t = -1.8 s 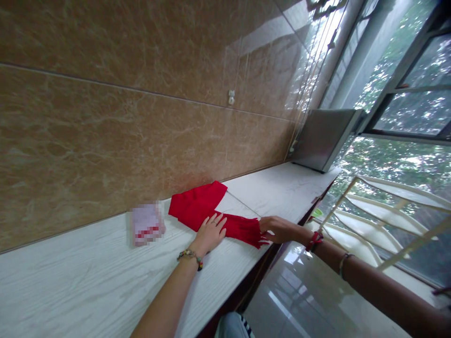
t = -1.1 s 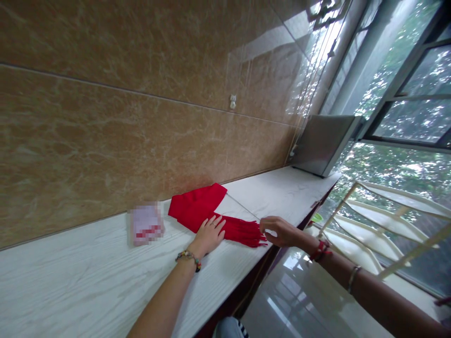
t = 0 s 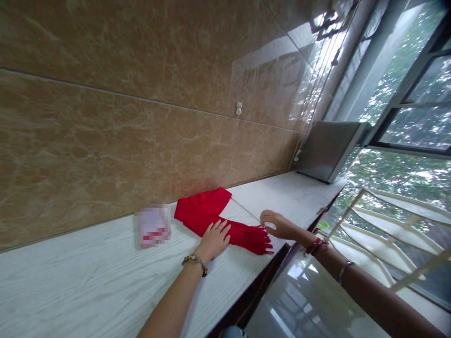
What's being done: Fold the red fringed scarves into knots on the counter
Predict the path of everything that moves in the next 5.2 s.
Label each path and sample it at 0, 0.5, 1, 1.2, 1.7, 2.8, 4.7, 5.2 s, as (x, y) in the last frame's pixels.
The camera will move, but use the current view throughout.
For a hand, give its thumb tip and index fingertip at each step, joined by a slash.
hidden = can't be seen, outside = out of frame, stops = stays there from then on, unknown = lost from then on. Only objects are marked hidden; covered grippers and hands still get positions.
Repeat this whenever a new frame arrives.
red fringed scarf, knotted: (211, 215) (210, 214) (208, 217) (212, 216) (204, 221) stops
left hand: (229, 236)/(231, 226) (225, 224)/(227, 223) (199, 220)/(200, 211) (211, 229)/(210, 218) (192, 209)/(198, 207) (199, 211)/(199, 210) (197, 210)/(202, 206) (197, 209)/(202, 204)
right hand: (267, 227)/(262, 230) (255, 222)/(253, 229) (239, 231)/(237, 234) (263, 239)/(263, 243) (200, 208)/(199, 209) (208, 207)/(205, 198) (207, 204)/(209, 195) unknown

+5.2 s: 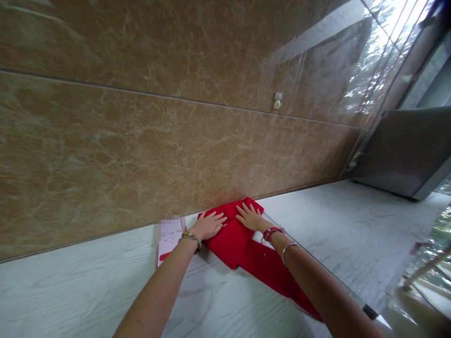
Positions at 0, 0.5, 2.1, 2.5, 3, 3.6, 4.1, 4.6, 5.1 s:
left hand: (222, 224)/(228, 218) (220, 222)/(217, 214) (211, 228)/(210, 215) (156, 278)/(158, 251) (99, 325)/(109, 296) outside unknown

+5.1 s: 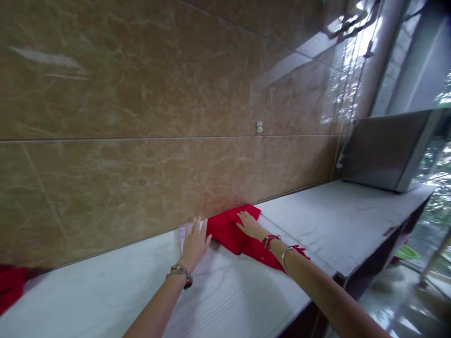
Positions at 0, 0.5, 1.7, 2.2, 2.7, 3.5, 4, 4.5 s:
red fringed scarf, knotted: (237, 237) (239, 232) (262, 221) (263, 221) (267, 217) (263, 228) stops
left hand: (209, 235)/(205, 221) (229, 237)/(216, 227) (255, 222)/(244, 215) (255, 221)/(245, 213) (255, 223)/(250, 213) (113, 309)/(107, 293) (28, 332)/(10, 318) outside
right hand: (237, 223)/(236, 214) (251, 211)/(252, 206) (271, 199)/(270, 198) (268, 198)/(269, 195) unknown

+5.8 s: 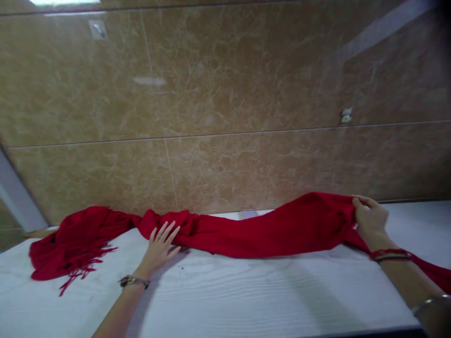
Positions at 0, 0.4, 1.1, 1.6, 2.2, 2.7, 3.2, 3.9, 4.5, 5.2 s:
red fringed scarf: (261, 235) (241, 239) (258, 230) (280, 242) (280, 242) (280, 242) (273, 245) (267, 250) (261, 240) (258, 245)
crumpled red fringed scarf: (81, 240) (81, 240) (81, 240) (98, 236) (114, 222) (93, 236) stops
left hand: (177, 244)/(180, 227) (174, 240)/(185, 230) (202, 227)/(203, 215) (198, 234)/(198, 217) (99, 216)/(104, 208) (89, 244)/(94, 244) (231, 231)/(233, 223) (222, 229)/(224, 229) (229, 226)/(231, 219) (231, 230)/(233, 223)
right hand: (311, 206)/(306, 200) (258, 239)/(252, 220) (262, 214)/(259, 208) (240, 223)/(233, 206) (148, 208)/(145, 197) (154, 236)/(154, 227) (276, 225)/(275, 214) (267, 230)/(263, 227) (282, 214)/(278, 217) (263, 242)/(259, 242)

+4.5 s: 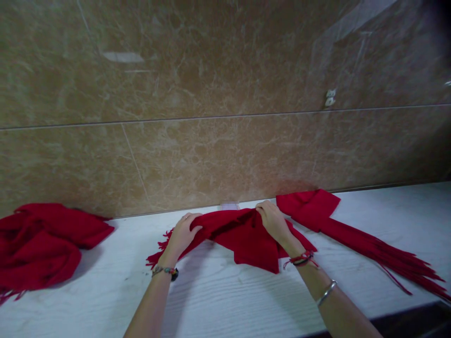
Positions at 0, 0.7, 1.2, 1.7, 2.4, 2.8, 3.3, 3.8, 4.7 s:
left hand: (199, 226)/(202, 217) (203, 229)/(205, 221) (222, 237)/(226, 235) (225, 238)/(225, 232) (216, 235)/(222, 223) (209, 220)/(206, 213) (212, 227)/(208, 218) (217, 225)/(206, 219) (225, 229)/(221, 223)
right hand: (256, 210)/(252, 213) (235, 242)/(232, 241) (236, 233)/(227, 224) (232, 236)/(226, 234) (240, 232)/(233, 225) (248, 215)/(246, 211) (242, 221)/(241, 227) (246, 216)/(246, 221) (249, 214)/(248, 219)

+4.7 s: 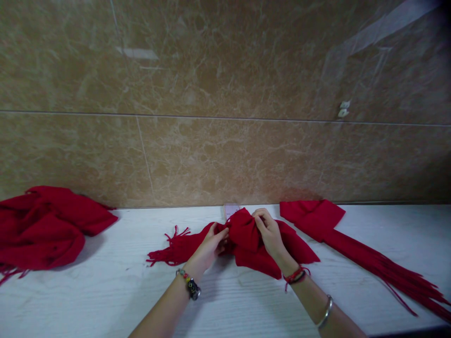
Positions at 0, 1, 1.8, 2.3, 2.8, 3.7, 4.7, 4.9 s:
left hand: (229, 229)/(225, 223) (229, 230)/(221, 212) (231, 231)/(224, 210) (226, 224)/(222, 209) (196, 208)/(193, 202) (245, 245)/(233, 218) (237, 242)/(237, 234) (239, 239)/(242, 240)
right hand: (256, 216)/(254, 220) (238, 230)/(236, 231) (237, 230)/(235, 234) (245, 223)/(244, 228) unknown

